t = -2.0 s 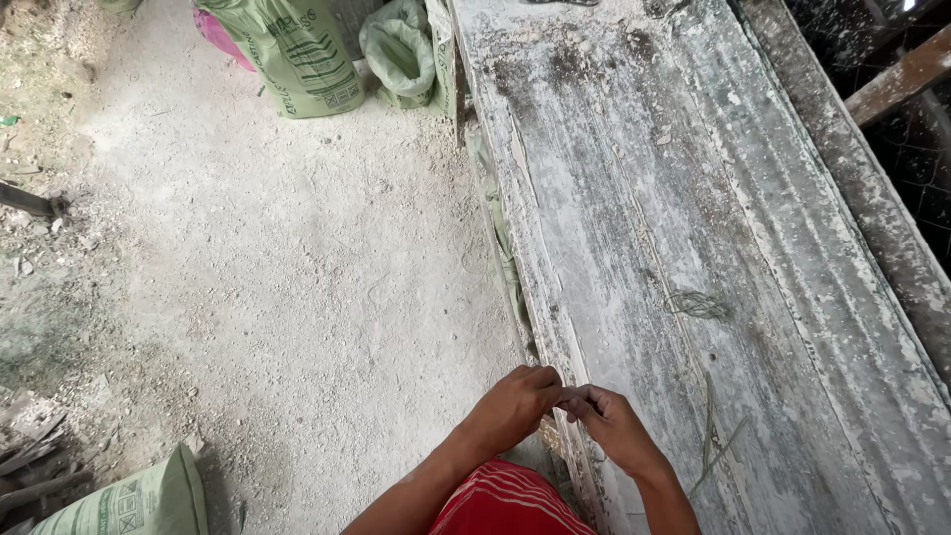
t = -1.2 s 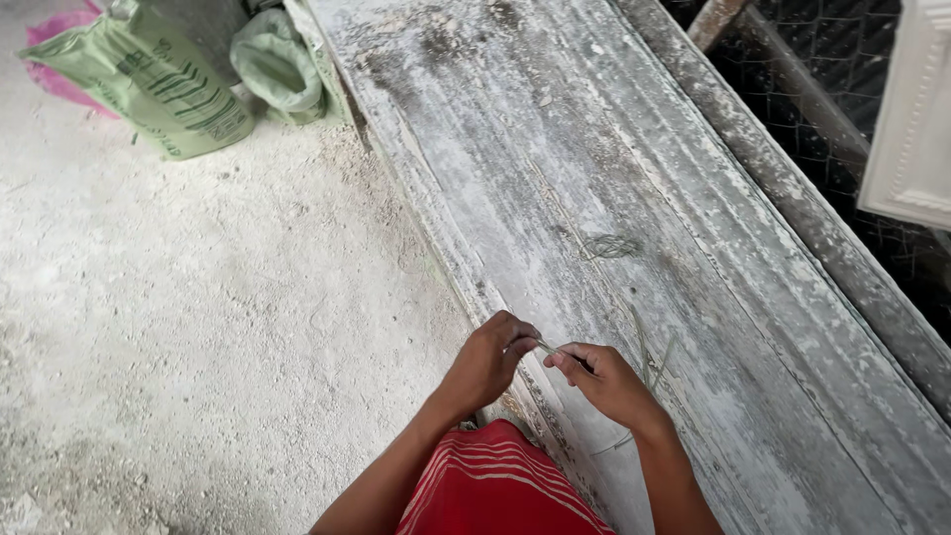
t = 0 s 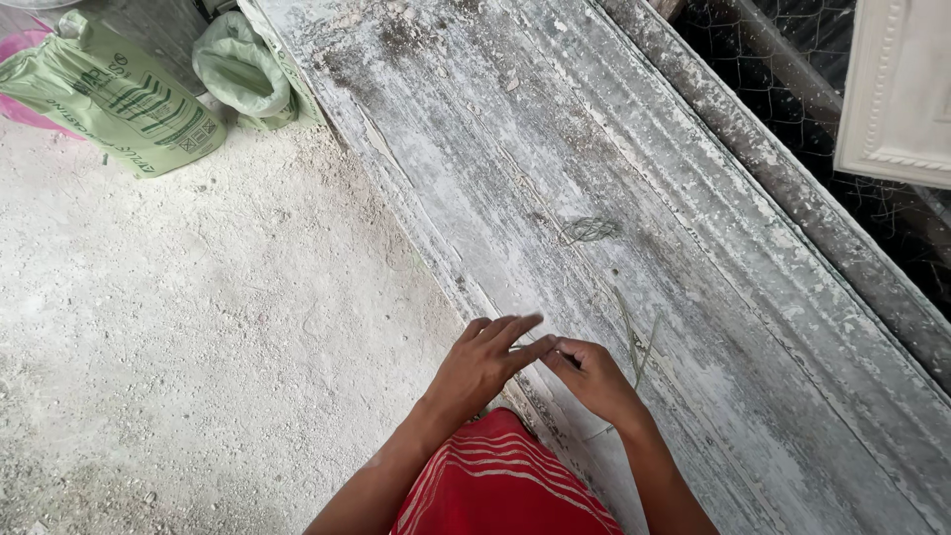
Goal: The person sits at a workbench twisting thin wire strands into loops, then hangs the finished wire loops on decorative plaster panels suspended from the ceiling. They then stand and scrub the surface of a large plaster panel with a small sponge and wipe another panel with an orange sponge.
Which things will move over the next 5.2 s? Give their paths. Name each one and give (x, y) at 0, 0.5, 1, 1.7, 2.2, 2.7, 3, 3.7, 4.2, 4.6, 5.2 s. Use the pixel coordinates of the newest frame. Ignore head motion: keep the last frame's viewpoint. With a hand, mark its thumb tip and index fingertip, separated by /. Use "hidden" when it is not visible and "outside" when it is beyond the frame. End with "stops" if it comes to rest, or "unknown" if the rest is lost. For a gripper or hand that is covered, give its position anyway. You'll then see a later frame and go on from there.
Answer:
thin green wire strand: (547, 346) (548, 351) (546, 313) (545, 317) (541, 328) (568, 409) (556, 396) (574, 383) (599, 392) (595, 373) (597, 380)
left hand: (514, 358)/(553, 336) (513, 341)/(525, 335) (524, 331)/(527, 333) (523, 362)/(520, 363) (519, 383)/(531, 361) (538, 434)/(546, 434) (543, 421)/(560, 415) (568, 361)/(572, 373) (591, 384)/(589, 384) (587, 382)/(590, 371) (592, 382)/(600, 384)
right hand: (542, 357)/(536, 353) (574, 337)/(564, 324) (533, 337)/(517, 321) (533, 335)/(523, 328) (538, 350)/(535, 350) (555, 424)/(551, 420) (559, 413)/(553, 405) (580, 375)/(589, 367) (598, 390)/(615, 392) (596, 379)/(603, 375) (602, 380)/(605, 371)

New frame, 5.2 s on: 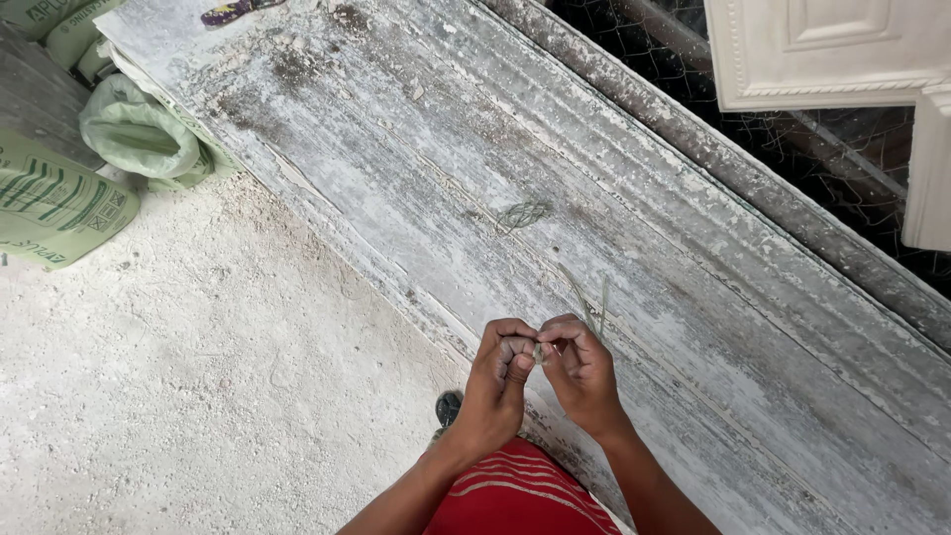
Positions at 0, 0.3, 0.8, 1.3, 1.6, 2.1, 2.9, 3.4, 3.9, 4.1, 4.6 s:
thin green wire strand: (538, 351) (530, 336) (547, 321) (558, 320) (562, 318) (562, 322) (610, 364) (668, 402) (600, 325) (560, 297) (525, 258)
left hand: (532, 353)/(541, 353) (523, 334)/(537, 341) (545, 325)/(546, 327) (559, 324)/(558, 324) (563, 327)/(561, 315) (542, 318)/(546, 324) (585, 350)/(592, 350) (669, 424)/(677, 422) (569, 311)/(587, 326) (556, 302)/(559, 308) (526, 231)/(532, 236)
right hand: (545, 349)/(545, 340) (540, 343)/(531, 328) (556, 327)/(549, 319) (568, 319)/(561, 316) (578, 317)/(569, 314) (561, 325)/(548, 322) (643, 367)/(627, 363) (690, 382)/(680, 386) (618, 318)/(615, 326) (579, 290)/(570, 301) (532, 288)/(539, 287)

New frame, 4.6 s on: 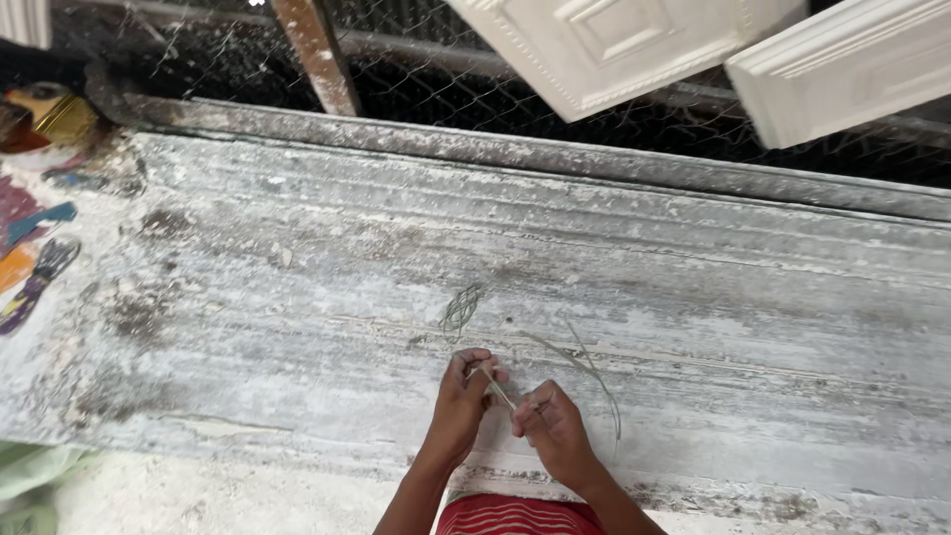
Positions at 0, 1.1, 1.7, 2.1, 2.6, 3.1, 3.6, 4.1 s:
thin green wire strand: (501, 391) (562, 405) (554, 377) (551, 393) (538, 377) (551, 381) (530, 393) (455, 320)
left hand: (487, 368)/(494, 368) (548, 420)/(559, 433) (523, 376)/(537, 379) (546, 413)/(542, 407) (513, 359)/(520, 360) (542, 381)/(537, 383) (520, 390)/(519, 389) (457, 320)/(458, 319)
right hand: (524, 412)/(530, 409) (577, 375)/(574, 382) (580, 366)/(580, 375) (567, 365)/(566, 369) (563, 361)/(564, 371) (577, 374)/(579, 376) (575, 372)/(577, 375) (578, 373)/(587, 357)

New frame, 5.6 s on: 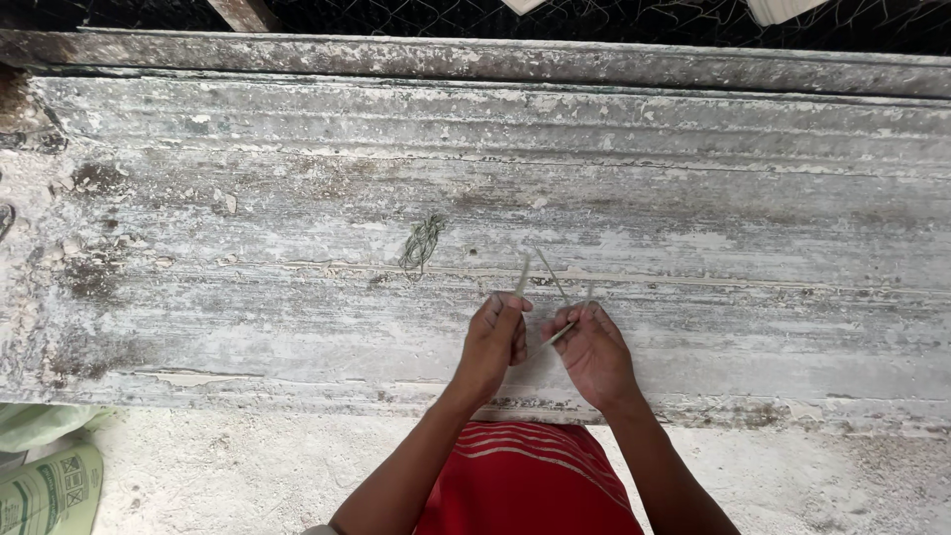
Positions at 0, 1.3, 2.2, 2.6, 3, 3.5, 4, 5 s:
thin green wire strand: (553, 336) (706, 356) (759, 322) (745, 304) (709, 311) (718, 316) (779, 293) (720, 309)
left hand: (513, 300)/(526, 312) (656, 357)/(683, 336) (675, 326)/(669, 328) (714, 346)/(692, 321) (687, 317)/(681, 313) (677, 321)/(676, 324) (521, 302)/(522, 313) (667, 321)/(663, 325)
right hand: (588, 316)/(574, 321) (652, 345)/(638, 344) (664, 329)/(638, 330) (690, 312)/(667, 307) (671, 323)/(658, 316) (693, 333)/(662, 297) (796, 280)/(774, 278) (699, 309)/(675, 289)

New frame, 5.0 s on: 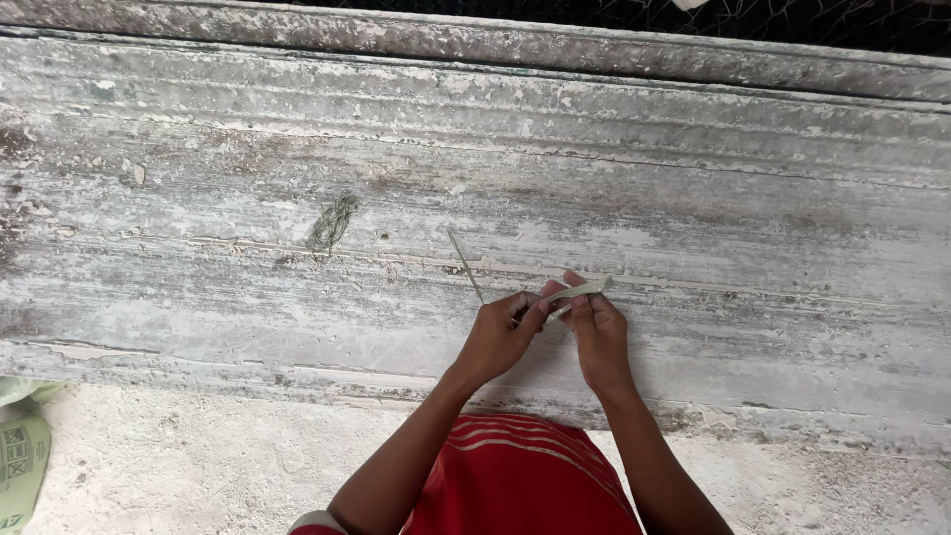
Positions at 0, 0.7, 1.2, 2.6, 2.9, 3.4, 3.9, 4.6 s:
thin green wire strand: (576, 293) (577, 306) (590, 298) (555, 292) (525, 329) (562, 360) (538, 329) (560, 333)
left hand: (545, 306)/(548, 312) (545, 317)/(549, 338) (546, 317)/(551, 337) (531, 337)/(532, 321) (538, 381)/(543, 380) (545, 387)/(553, 382) (533, 315)/(538, 320) (545, 325)/(546, 325)
right hand: (581, 296)/(567, 276) (580, 298)/(571, 274) (558, 317)/(540, 300) (543, 309)/(530, 306) (539, 368)/(536, 377) (556, 377)/(553, 387) (552, 315)/(552, 311) (563, 327)/(574, 328)

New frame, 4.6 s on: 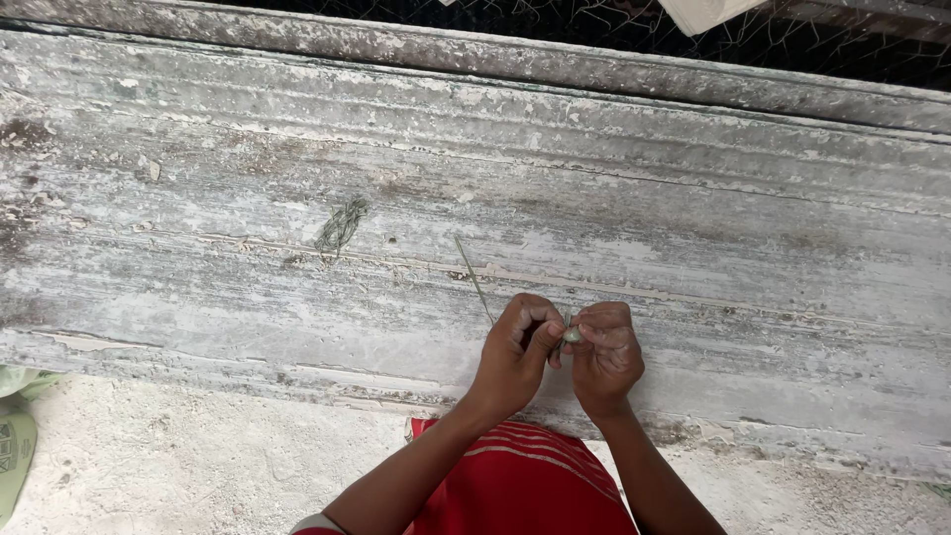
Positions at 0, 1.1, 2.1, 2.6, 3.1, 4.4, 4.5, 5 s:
thin green wire strand: (571, 334) (532, 316) (545, 321) (544, 320) (537, 316) (549, 330) (510, 337) (530, 355)
left hand: (557, 325)/(557, 327) (521, 318)/(534, 324) (548, 334)/(540, 323) (553, 332)/(551, 317) (528, 320)/(537, 325) (528, 344)/(542, 335) (509, 314)/(518, 306) (517, 380)/(526, 391)
right hand: (573, 330)/(585, 330) (538, 321)/(539, 312) (560, 322)/(556, 313) (581, 317)/(581, 308) (552, 330)/(545, 329) (571, 343)/(567, 353) (534, 376)/(540, 383) (560, 329)/(560, 332)

